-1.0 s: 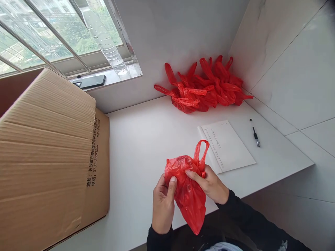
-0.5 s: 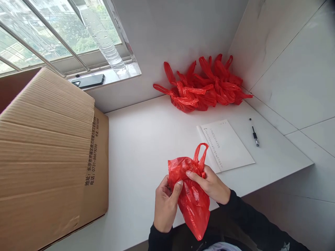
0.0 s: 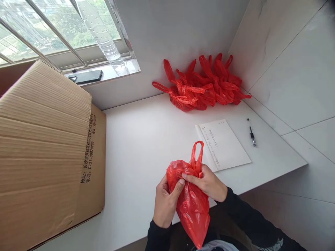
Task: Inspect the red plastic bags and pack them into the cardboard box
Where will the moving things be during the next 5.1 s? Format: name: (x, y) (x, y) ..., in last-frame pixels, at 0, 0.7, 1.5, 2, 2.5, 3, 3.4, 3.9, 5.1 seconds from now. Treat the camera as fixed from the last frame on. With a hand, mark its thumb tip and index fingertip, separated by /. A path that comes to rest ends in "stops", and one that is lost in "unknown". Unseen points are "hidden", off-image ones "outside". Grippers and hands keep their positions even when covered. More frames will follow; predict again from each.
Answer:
knotted red plastic bag: (188, 194) (185, 176) (182, 174) (185, 175) (184, 177) (180, 175) (178, 173) (177, 169) (167, 176)
left hand: (184, 180)/(183, 170) (183, 182)/(176, 165) (183, 184)/(175, 166) (180, 180)/(179, 169) (178, 178)/(183, 178) (181, 181)/(177, 170) (183, 183)/(180, 173) (178, 180)/(173, 168) (160, 173)/(167, 165)
right hand: (183, 175)/(187, 179) (190, 170)/(187, 164) (189, 176)/(187, 165) (192, 167)/(189, 163) (192, 167)/(186, 166) (186, 179)/(184, 170) (187, 178)/(185, 163) (189, 179)/(185, 160) (173, 218)/(166, 191)

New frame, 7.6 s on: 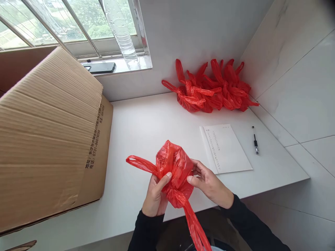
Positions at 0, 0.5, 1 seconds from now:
right hand: (189, 176)/(184, 163) (190, 167)/(185, 164) (188, 165)/(184, 164)

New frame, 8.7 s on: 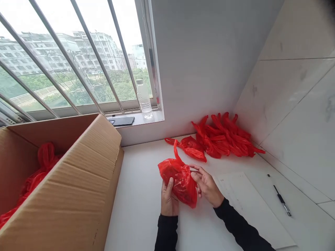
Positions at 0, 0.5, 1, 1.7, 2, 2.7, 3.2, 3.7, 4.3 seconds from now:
knotted red plastic bag: (179, 181) (185, 182) (200, 207) (187, 193) (189, 196) (190, 192) (193, 195) (188, 191) (185, 182)
left hand: (172, 177)/(171, 169) (179, 179)/(176, 170) (191, 184)/(196, 188) (183, 179)/(192, 175) (186, 180)/(193, 180) (189, 182)/(191, 183) (192, 182)/(192, 179) (184, 178)/(184, 173) (187, 181)/(183, 172)
right hand: (192, 174)/(189, 166) (199, 179)/(197, 172) (198, 183)/(198, 183) (207, 175)/(202, 172) (200, 177)/(198, 175) (199, 179)/(198, 180) (201, 178)/(200, 179) (201, 175)/(199, 173) (200, 173)/(196, 170)

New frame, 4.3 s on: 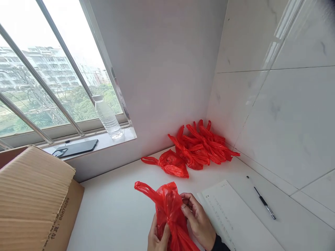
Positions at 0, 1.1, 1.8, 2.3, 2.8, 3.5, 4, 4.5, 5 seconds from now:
knotted red plastic bag: (171, 215) (181, 227) (176, 224) (176, 223) (177, 225) (179, 228) (179, 228) (176, 225) (176, 221)
left hand: (169, 220)/(165, 205) (179, 221)/(179, 211) (173, 219)/(170, 205) (173, 220)/(170, 206) (169, 215)/(168, 202) (173, 219)/(172, 205) (172, 218)/(172, 204) (168, 217)/(168, 204) (172, 221)/(168, 201)
right hand: (183, 203)/(178, 199) (187, 205)/(186, 200) (183, 210)/(180, 200) (182, 209)/(179, 200) (184, 206)/(180, 200) (189, 201)/(184, 201) (189, 200)/(186, 199) (184, 208)/(183, 198) (183, 209)/(182, 205)

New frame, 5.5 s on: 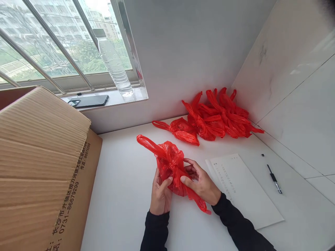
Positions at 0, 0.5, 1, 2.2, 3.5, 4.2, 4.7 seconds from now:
knotted red plastic bag: (172, 167) (179, 166) (176, 165) (189, 176) (182, 189) (185, 189) (185, 187)
left hand: (172, 175)/(167, 159) (182, 178)/(171, 157) (178, 175)/(168, 159) (171, 168)/(171, 160) (178, 175)/(177, 168) unknown
right hand: (182, 177)/(182, 161) (190, 167)/(189, 159) (184, 179)/(185, 166) (194, 167)/(190, 158) (189, 168)/(189, 165) (193, 166)/(192, 166) (194, 165)/(192, 163)

